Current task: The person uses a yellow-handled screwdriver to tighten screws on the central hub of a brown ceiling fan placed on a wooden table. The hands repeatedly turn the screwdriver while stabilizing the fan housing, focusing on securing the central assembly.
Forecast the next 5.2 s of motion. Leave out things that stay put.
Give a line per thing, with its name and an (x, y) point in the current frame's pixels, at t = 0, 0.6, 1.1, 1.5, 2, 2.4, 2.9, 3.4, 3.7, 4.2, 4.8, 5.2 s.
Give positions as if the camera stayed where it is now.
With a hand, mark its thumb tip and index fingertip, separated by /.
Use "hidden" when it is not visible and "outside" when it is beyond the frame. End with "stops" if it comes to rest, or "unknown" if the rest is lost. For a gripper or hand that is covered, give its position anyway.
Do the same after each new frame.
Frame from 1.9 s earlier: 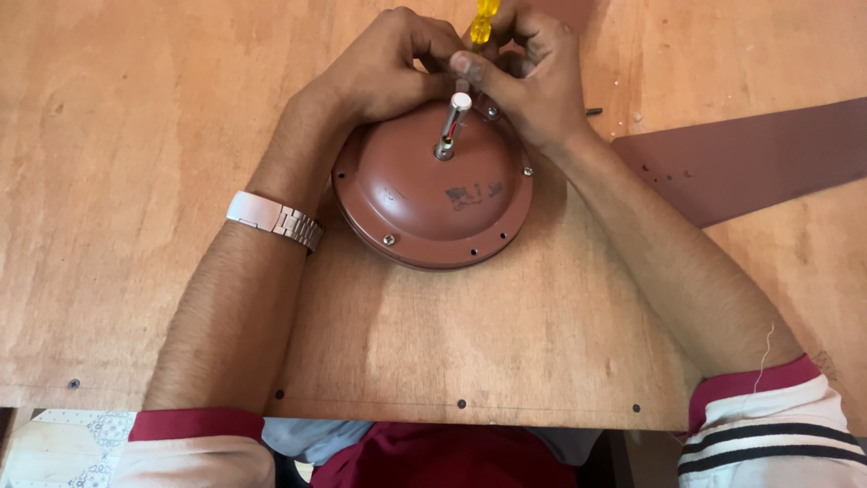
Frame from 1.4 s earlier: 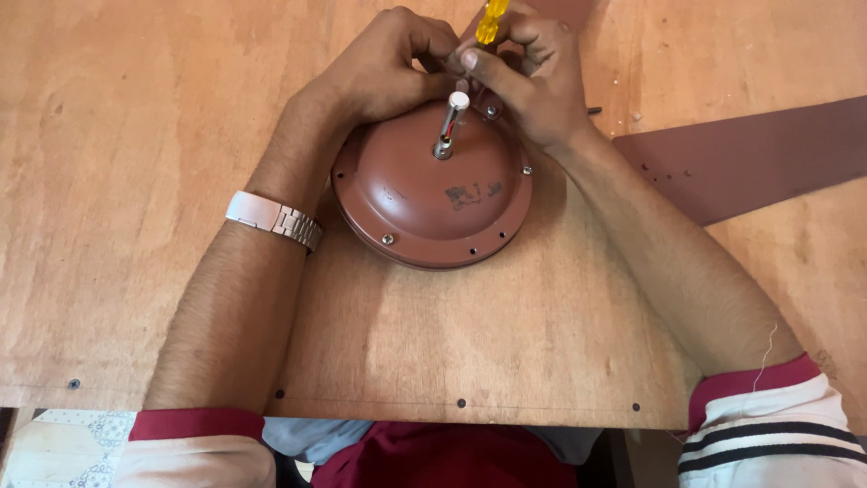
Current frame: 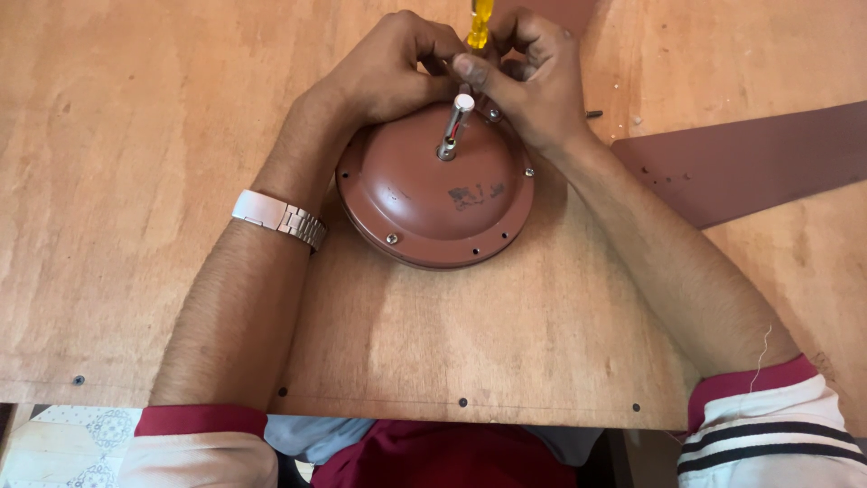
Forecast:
right hand: (464, 60)/(476, 52) (469, 58)/(474, 48) (459, 62)/(476, 54) (458, 64)/(479, 57) (460, 65)/(476, 66) (460, 64)/(485, 68) (471, 54)/(490, 56) (492, 30)/(478, 27) (498, 28)/(482, 25) (495, 33)/(475, 25) (495, 30)/(476, 32) (482, 41)/(478, 42)

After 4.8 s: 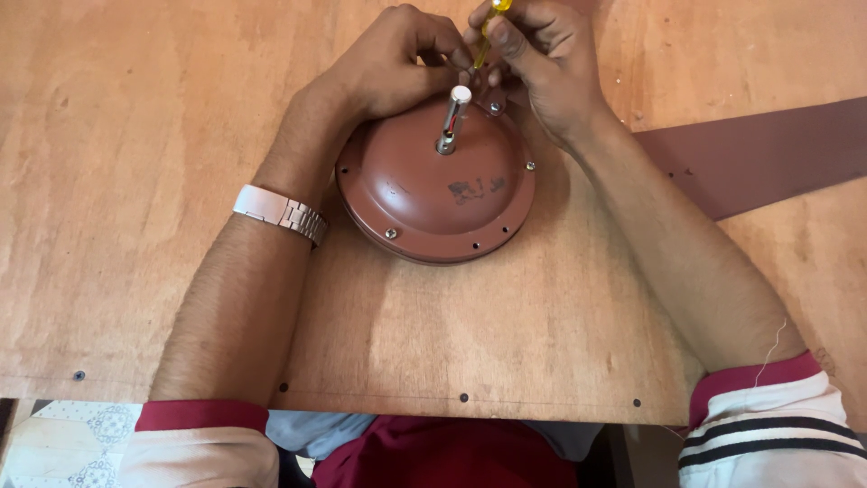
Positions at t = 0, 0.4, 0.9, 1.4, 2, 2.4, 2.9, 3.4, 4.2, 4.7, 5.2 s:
left hand: (460, 80)/(461, 74) (457, 83)/(462, 79) (459, 83)/(462, 81) (462, 81)/(463, 74) (467, 77)/(474, 49) (485, 3)/(485, 27) outside/(462, 12) outside/(478, 15) outside/(486, 4) outside/(498, 5) outside/(478, 19)
right hand: (496, 23)/(476, 24) (483, 34)/(478, 35) (482, 34)/(480, 30) (500, 25)/(478, 18) (482, 42)/(490, 44) (479, 45)/(482, 43) (472, 50)/(473, 40) (469, 54)/(479, 49) (470, 58)/(474, 59) (468, 56)/(475, 59) (468, 64)/(477, 57)

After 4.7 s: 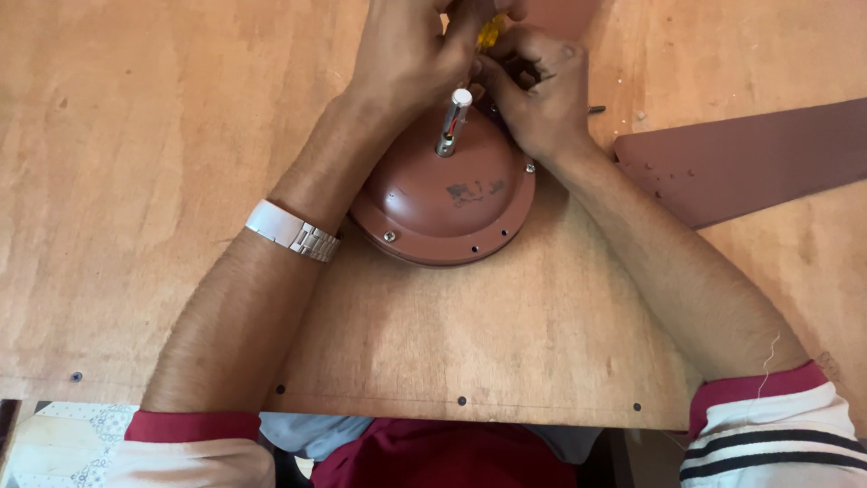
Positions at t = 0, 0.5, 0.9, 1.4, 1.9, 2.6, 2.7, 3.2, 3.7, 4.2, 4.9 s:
yellow-handled screwdriver: (485, 41) (483, 42) (494, 36) (497, 31) (494, 31) (506, 17) (506, 15) (505, 35) (500, 23) (510, 16) (493, 28)
left hand: outside/(502, 8) (511, 0)/(482, 22) (517, 9)/(485, 4) outside outside (531, 24)/outside (530, 25)/outside (510, 6)/outside (521, 9)/outside (526, 10)/outside (522, 3)/outside

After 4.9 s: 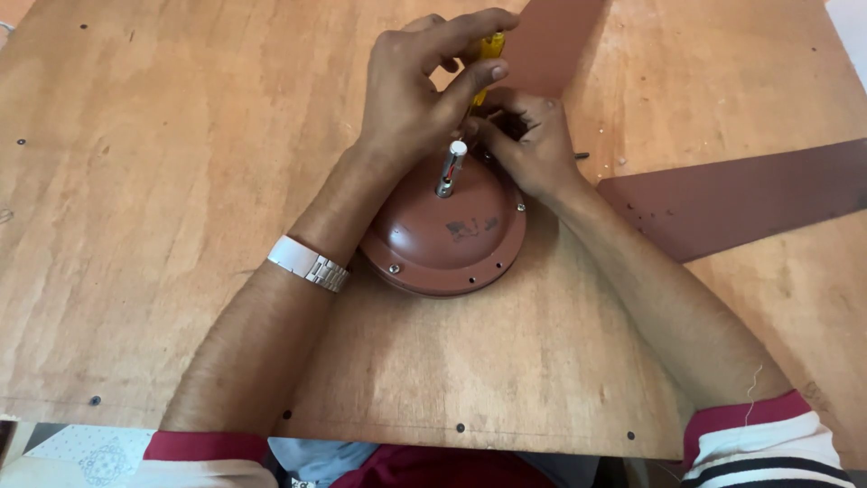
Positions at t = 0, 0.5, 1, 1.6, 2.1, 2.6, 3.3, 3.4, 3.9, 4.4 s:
left hand: (505, 66)/(511, 17) (502, 71)/(512, 12) (487, 64)/(515, 31) (503, 68)/(495, 19) (484, 62)/(512, 13) (484, 66)/(514, 17) (501, 73)/(501, 17) (504, 77)/(503, 12) (490, 64)/(518, 6) (491, 59)/(520, 19)

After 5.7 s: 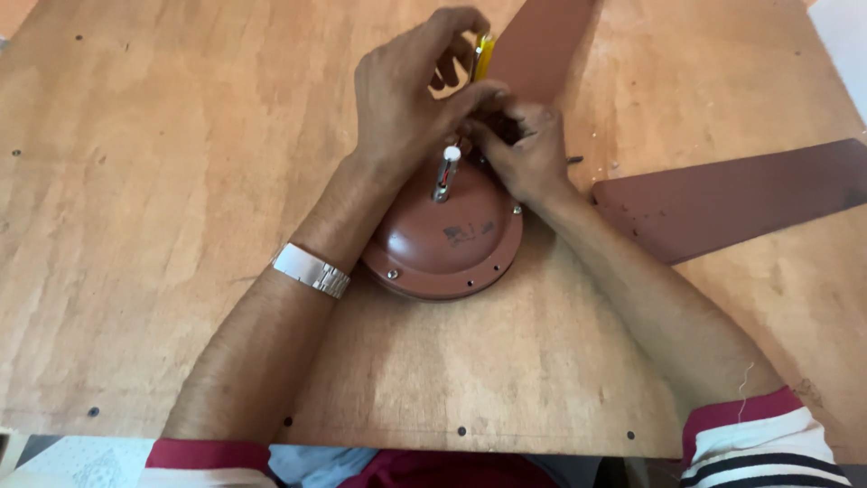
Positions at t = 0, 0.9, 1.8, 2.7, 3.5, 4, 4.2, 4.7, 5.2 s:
yellow-handled screwdriver: (478, 79) (480, 83) (474, 86) (478, 92) (479, 94) stops
left hand: (501, 87)/(483, 24) (487, 76)/(511, 20) (477, 68)/(509, 19) (483, 80)/(511, 28) (487, 84)/(506, 29) (495, 93)/(499, 29) (496, 96)/(499, 30) (481, 76)/(511, 28) (491, 83)/(503, 34)

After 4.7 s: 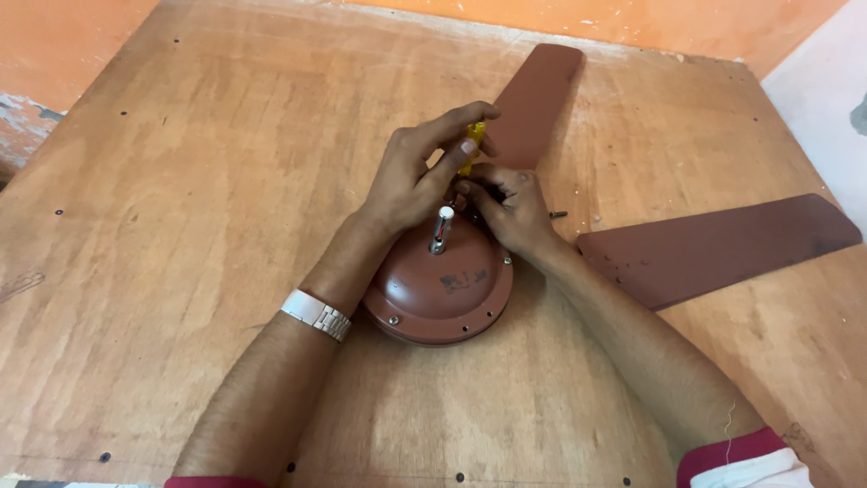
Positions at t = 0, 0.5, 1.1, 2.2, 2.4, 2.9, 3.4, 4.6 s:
left hand: (470, 142)/(494, 105) (479, 148)/(487, 109) (484, 150)/(476, 109) (472, 141)/(473, 103) (466, 143)/(473, 103) (470, 142)/(473, 102) (460, 141)/(482, 91) (458, 135)/(483, 103)

